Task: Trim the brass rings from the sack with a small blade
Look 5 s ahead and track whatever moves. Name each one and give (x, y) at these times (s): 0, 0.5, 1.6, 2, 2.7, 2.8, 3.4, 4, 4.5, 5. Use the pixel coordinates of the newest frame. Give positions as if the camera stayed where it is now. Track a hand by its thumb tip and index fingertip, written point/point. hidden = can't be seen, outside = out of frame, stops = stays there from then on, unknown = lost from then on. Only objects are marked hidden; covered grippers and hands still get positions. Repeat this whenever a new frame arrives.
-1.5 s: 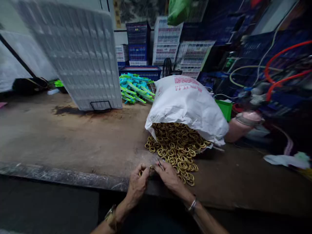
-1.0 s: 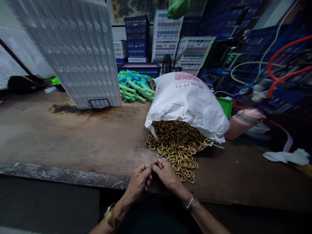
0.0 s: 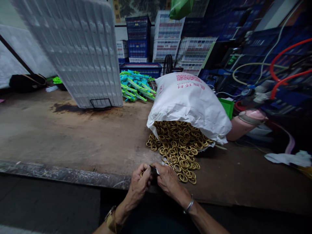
small blade with white-wrapped handle: (155, 171) (155, 153) (153, 164) (158, 159) (159, 166) (155, 170) (159, 162) (155, 153) (154, 157) (157, 163)
brass ring: hidden hidden (148, 166) (152, 166) (152, 166) (151, 167) (150, 172) hidden hidden hidden
handful of brass rings: (142, 174) (140, 184) hidden hidden hidden hidden (144, 188) (140, 178) (141, 174) (142, 170)
left hand: (152, 166)/(150, 174) (144, 169)/(146, 176) (150, 163)/(150, 166) (152, 165)/(152, 172) (150, 165)/(150, 172) (149, 165)/(149, 170) (149, 170)/(150, 176) (145, 169)/(146, 166) (148, 163)/(147, 163) (153, 166)/(151, 170)
right hand: (160, 175)/(153, 171) (159, 156)/(157, 154) (155, 165)/(151, 164) (153, 160)/(154, 170) (157, 167)/(154, 170) (159, 173)/(153, 172) (164, 166)/(158, 161) (159, 156)/(157, 154) (157, 162)/(153, 157) (152, 161)/(153, 167)

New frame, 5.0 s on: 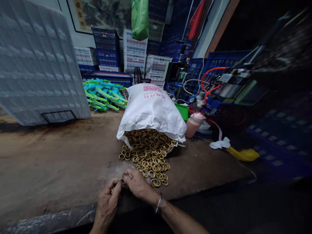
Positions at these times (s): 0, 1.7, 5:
small blade with white-wrapped handle: (130, 175) (129, 182) hidden
handful of brass rings: (113, 190) (112, 197) hidden
left hand: (125, 181)/(124, 186) (121, 190)/(122, 201) unknown
right hand: (125, 175)/(126, 182) (136, 184)/(130, 183) unknown

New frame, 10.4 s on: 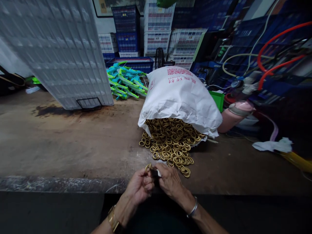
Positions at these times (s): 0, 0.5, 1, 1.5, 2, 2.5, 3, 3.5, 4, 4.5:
small blade with white-wrapped handle: (156, 173) (155, 167) (154, 174) (153, 171) (156, 159) (159, 158) (164, 162) (164, 160) (163, 163) (162, 164)
brass ring: (148, 168) (149, 169) (148, 169) (146, 169) (145, 173) hidden hidden hidden hidden hidden
left hand: (151, 170)/(148, 172) (151, 171)/(148, 173) (149, 170)/(146, 175) (147, 171)/(143, 174) (146, 172)/(146, 173) (141, 166)/(143, 173) (154, 165)/(154, 167) (153, 164)/(153, 168) (153, 164)/(152, 173) (154, 167)/(154, 175)
right hand: (161, 174)/(153, 171) (162, 170)/(157, 168) (160, 173)/(154, 171) (161, 171)/(155, 168) (161, 163)/(159, 159) (163, 160)/(159, 157) (157, 165)/(157, 168) (155, 160)/(157, 167) stops

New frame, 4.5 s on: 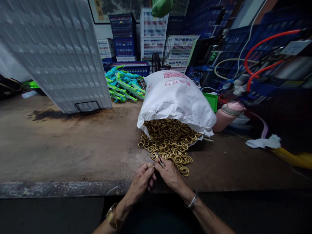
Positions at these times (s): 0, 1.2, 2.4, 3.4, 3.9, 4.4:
small blade with white-wrapped handle: (161, 164) (155, 170) (152, 156) (159, 156) (162, 158) (161, 159)
brass ring: (154, 167) (151, 169) (144, 170) hidden hidden hidden
brass ring: hidden hidden hidden (152, 158) (155, 165) (154, 165)
left hand: (154, 166)/(154, 175) (151, 165)/(150, 173) (142, 165)/(144, 168) (151, 167)/(154, 164) (154, 169)/(158, 167) (154, 164)/(155, 169)
right hand: (155, 162)/(156, 168) (162, 176)/(154, 170) (156, 158)/(155, 155) (156, 158)/(155, 159) (153, 162)/(152, 164) (154, 159)/(156, 168)

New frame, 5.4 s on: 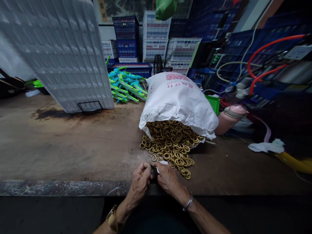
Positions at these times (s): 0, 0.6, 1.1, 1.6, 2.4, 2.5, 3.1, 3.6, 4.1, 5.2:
small blade with white-wrapped handle: (156, 169) (152, 157) (155, 161) (158, 165) (158, 165) (158, 164) (159, 166) (152, 171) (153, 163) (154, 159)
brass ring: (151, 169) (144, 171) hidden hidden hidden hidden hidden hidden hidden hidden
brass ring: hidden hidden (153, 165) (149, 166) (149, 168) (149, 168) (150, 166) (147, 170) (149, 174) hidden
handful of brass rings: (142, 174) (140, 180) (139, 174) (138, 172) hidden hidden hidden hidden (139, 184) (136, 172)
left hand: (151, 166)/(150, 173) (143, 166)/(145, 169) (143, 163)/(142, 164) (149, 165)/(149, 169) (149, 168)/(148, 175) (149, 168)/(148, 175) (147, 166)/(146, 173) (147, 167)/(147, 173) (146, 172)/(146, 180) (145, 164)/(145, 170)
right hand: (161, 173)/(154, 170) (155, 160)/(155, 157) (155, 163)/(153, 160) (152, 164)/(152, 167) (151, 163)/(152, 169) (151, 163)/(152, 169) (154, 165)/(153, 170) (158, 176)/(150, 172) (159, 167)/(154, 164) (147, 161)/(148, 164)

